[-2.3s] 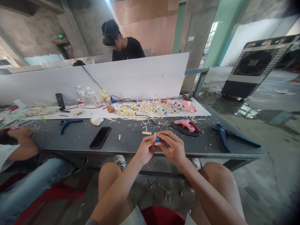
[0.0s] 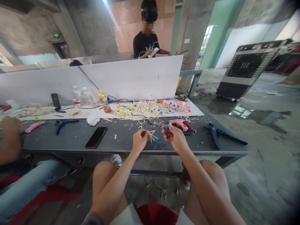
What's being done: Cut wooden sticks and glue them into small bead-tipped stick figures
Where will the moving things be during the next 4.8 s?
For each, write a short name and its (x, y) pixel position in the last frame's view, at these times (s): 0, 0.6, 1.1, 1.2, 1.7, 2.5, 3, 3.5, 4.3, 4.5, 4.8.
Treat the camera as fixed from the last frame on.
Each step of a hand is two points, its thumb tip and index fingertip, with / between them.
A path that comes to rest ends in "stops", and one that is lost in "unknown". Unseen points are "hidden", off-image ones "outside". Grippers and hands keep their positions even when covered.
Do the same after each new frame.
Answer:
wooden stick figure with blue beads: (152, 136) (149, 135) (146, 137) (147, 137) (149, 137) (151, 136) (151, 134) (151, 134) (150, 136) stops
blue bead: (167, 128) (163, 129) (162, 129) (162, 129) (162, 129) (161, 130) (162, 128) (155, 130) (154, 132) stops
left hand: (149, 131)/(149, 134) (148, 130)/(147, 132) (147, 129)/(147, 132) (147, 128)/(148, 132) (148, 130)/(150, 133) (153, 133)/(151, 137) (154, 136)/(152, 136) (155, 138)/(151, 141) stops
right hand: (168, 125)/(164, 128) (163, 127)/(162, 127) (162, 127)/(160, 127) (162, 127)/(160, 127) (163, 126)/(162, 130) (161, 127)/(158, 129) (163, 126)/(160, 127) (157, 132)/(154, 129) (155, 133)/(152, 130) stops

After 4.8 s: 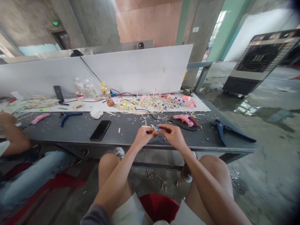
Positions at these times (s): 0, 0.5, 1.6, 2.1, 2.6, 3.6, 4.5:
wooden stick figure with blue beads: (154, 130) (152, 126) (152, 125) (150, 125) (150, 125) (149, 125) (153, 128)
left hand: (160, 133)/(157, 137) (158, 130)/(156, 134) (153, 128)/(154, 129) (152, 129)/(155, 128) (151, 129)/(154, 128) (151, 129)/(154, 128) (161, 131)/(153, 138)

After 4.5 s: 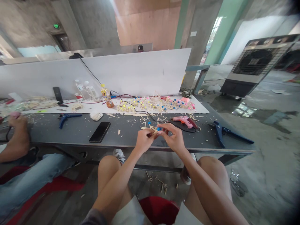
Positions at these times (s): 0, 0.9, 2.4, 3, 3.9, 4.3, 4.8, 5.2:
wooden stick figure with blue beads: (153, 130) (159, 134) (160, 139) (160, 140) (153, 128) stops
blue bead: (159, 129) (160, 129) (162, 130) (162, 131) (161, 131) (161, 131) (162, 134) (162, 135)
left hand: (161, 133)/(153, 139) (163, 136)/(161, 142) (160, 135)/(161, 142) (161, 137)/(162, 143) (157, 134)/(156, 135) (157, 133)/(156, 135) (156, 134)/(156, 134) (155, 134)/(156, 132)
right hand: (159, 131)/(157, 126) (161, 129)/(159, 126) (163, 132)/(159, 126) (162, 131)/(159, 130) (162, 132)/(159, 127) (161, 134)/(159, 129) (163, 132)/(157, 132) (164, 132)/(158, 133)

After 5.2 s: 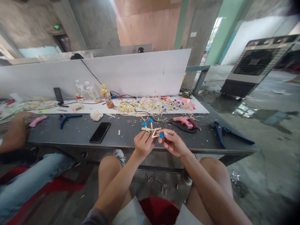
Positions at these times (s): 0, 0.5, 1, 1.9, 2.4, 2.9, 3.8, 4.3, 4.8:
wooden stick figure with blue beads: (152, 130) (152, 130) (152, 130) (150, 130) (151, 130) (152, 130) (152, 128) (158, 133) (156, 134)
left hand: (155, 135)/(156, 133) (153, 133)/(155, 131) (153, 133)/(155, 130) (154, 134)/(155, 130) (153, 133)/(155, 130) (153, 133)/(154, 132) (156, 133)/(156, 134) (163, 138)/(156, 144) (162, 138)/(155, 145)
right hand: (164, 133)/(158, 133) (159, 138)/(158, 130) (159, 137)/(157, 132) (161, 136)/(156, 133) (158, 137)/(157, 130) (158, 137)/(156, 134) (161, 133)/(159, 126) (164, 132)/(160, 128) (161, 133)/(158, 130)

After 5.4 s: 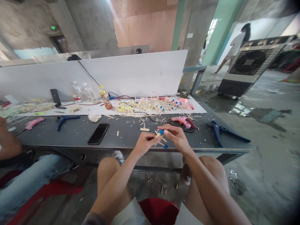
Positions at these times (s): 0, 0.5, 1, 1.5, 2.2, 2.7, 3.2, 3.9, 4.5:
wooden stick figure with blue beads: (160, 138) (160, 141) (160, 141) (160, 139) (157, 135) (152, 131) (151, 129) (151, 131) (148, 131)
blue bead: (161, 132) (161, 132) (161, 132) (161, 131) (160, 131) (160, 130) (160, 131) (158, 135) (156, 136)
left hand: (161, 138)/(162, 143) (160, 137)/(161, 144) (160, 137)/(161, 144) (161, 138)/(161, 143) (162, 138)/(159, 144) (157, 135)/(155, 139) (153, 134)/(155, 134) (152, 134)/(153, 134) (151, 135)/(152, 131)
right hand: (164, 132)/(159, 128) (161, 133)/(158, 130) (162, 132)/(158, 128) (161, 132)/(159, 129) (161, 131)/(159, 129) (159, 133)/(157, 129) (162, 131)/(160, 128) (157, 138)/(157, 135) (159, 134)/(155, 135)

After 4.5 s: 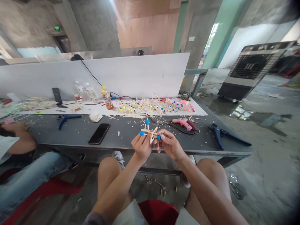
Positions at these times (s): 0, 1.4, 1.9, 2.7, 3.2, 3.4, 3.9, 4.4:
wooden stick figure with blue beads: (150, 132) (150, 130) (150, 129) (156, 133) (162, 138) (164, 139) (180, 138) (180, 143)
blue bead: (158, 137) (157, 134) (159, 134) (160, 131) (159, 128) (161, 130) (181, 129) (179, 135)
left hand: (153, 136)/(154, 132) (151, 134)/(151, 136) (153, 135)/(155, 132) (162, 137)/(156, 144) (158, 133)/(160, 140) (161, 135)/(161, 142) (141, 128)/(141, 127) (147, 128)/(146, 128)
right hand: (161, 136)/(157, 136) (157, 136)/(156, 132) (157, 138)/(155, 131) (166, 131)/(163, 127) (168, 130)/(165, 129) (166, 134)/(164, 135) (183, 133)/(182, 135) (181, 137)/(180, 140)

